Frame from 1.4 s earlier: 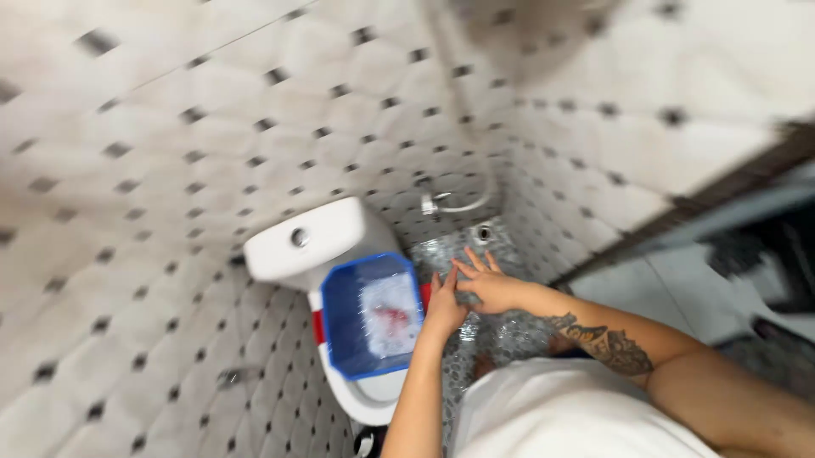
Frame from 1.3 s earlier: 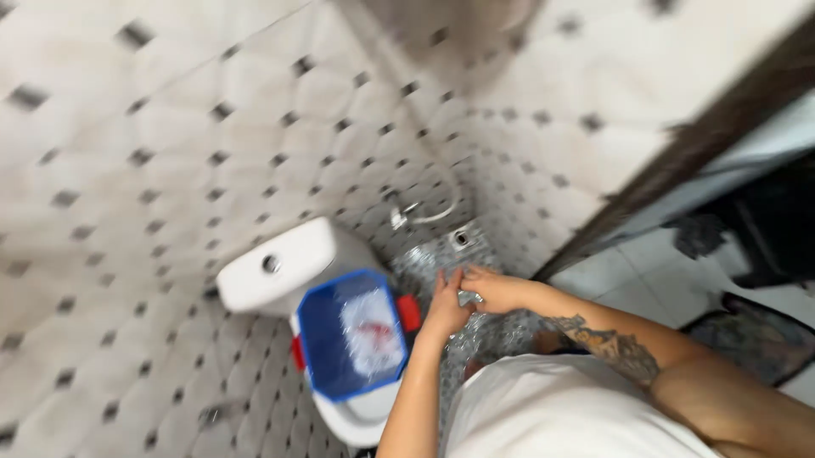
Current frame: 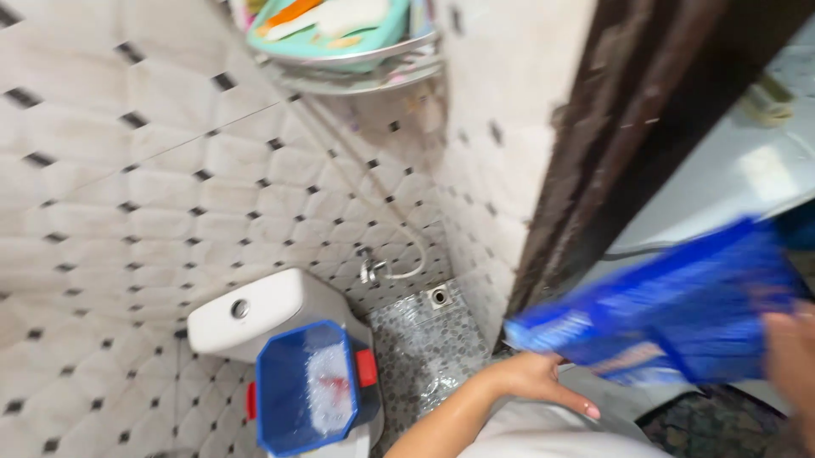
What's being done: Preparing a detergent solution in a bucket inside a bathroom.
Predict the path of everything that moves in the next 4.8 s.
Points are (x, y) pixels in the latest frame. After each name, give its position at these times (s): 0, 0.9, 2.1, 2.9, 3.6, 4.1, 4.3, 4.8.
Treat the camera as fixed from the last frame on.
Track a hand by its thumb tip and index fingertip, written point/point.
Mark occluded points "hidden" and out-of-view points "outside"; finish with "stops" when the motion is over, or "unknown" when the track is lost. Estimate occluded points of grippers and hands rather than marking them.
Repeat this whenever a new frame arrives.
blue detergent bag: (669, 312) (306, 348) (347, 322) (555, 384) (747, 95) hidden hidden hidden
left hand: (590, 412)/(608, 356) (318, 373)/(339, 345) (363, 377)/(317, 348) (463, 389)/(476, 379) (661, 322)/(672, 283) (439, 317)/(437, 285) (368, 358)/(357, 345) outside
right hand: (777, 320)/(779, 309) (363, 364)/(364, 340) (407, 352)/(394, 358) (552, 396)/(539, 384) (721, 141)/(728, 142) (556, 205)/(566, 187) (383, 296)/(382, 291) (383, 387)/(383, 382)

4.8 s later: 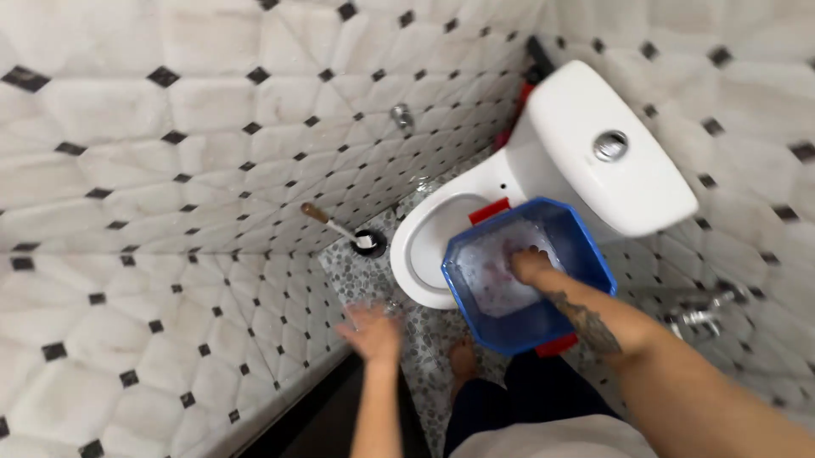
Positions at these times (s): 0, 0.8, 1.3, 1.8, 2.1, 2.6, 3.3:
blue bucket with red latches: (526, 276) (453, 245) (361, 250) (406, 220) (431, 227) (438, 212) (444, 209)
dark bathroom door: (325, 417) outside outside outside hidden hidden hidden
left hand: (401, 315)/(375, 297) (355, 379)/(353, 371) (432, 416)/(434, 435) (444, 431)/(444, 434) (405, 336)/(399, 326) (385, 247)/(373, 229) (392, 255)/(375, 237)
right hand: (510, 269)/(513, 265) (478, 234)/(497, 212) (389, 236)/(405, 204) (452, 210)/(454, 174) (470, 203)/(465, 175) (483, 238)/(501, 207) (424, 219)/(421, 198)

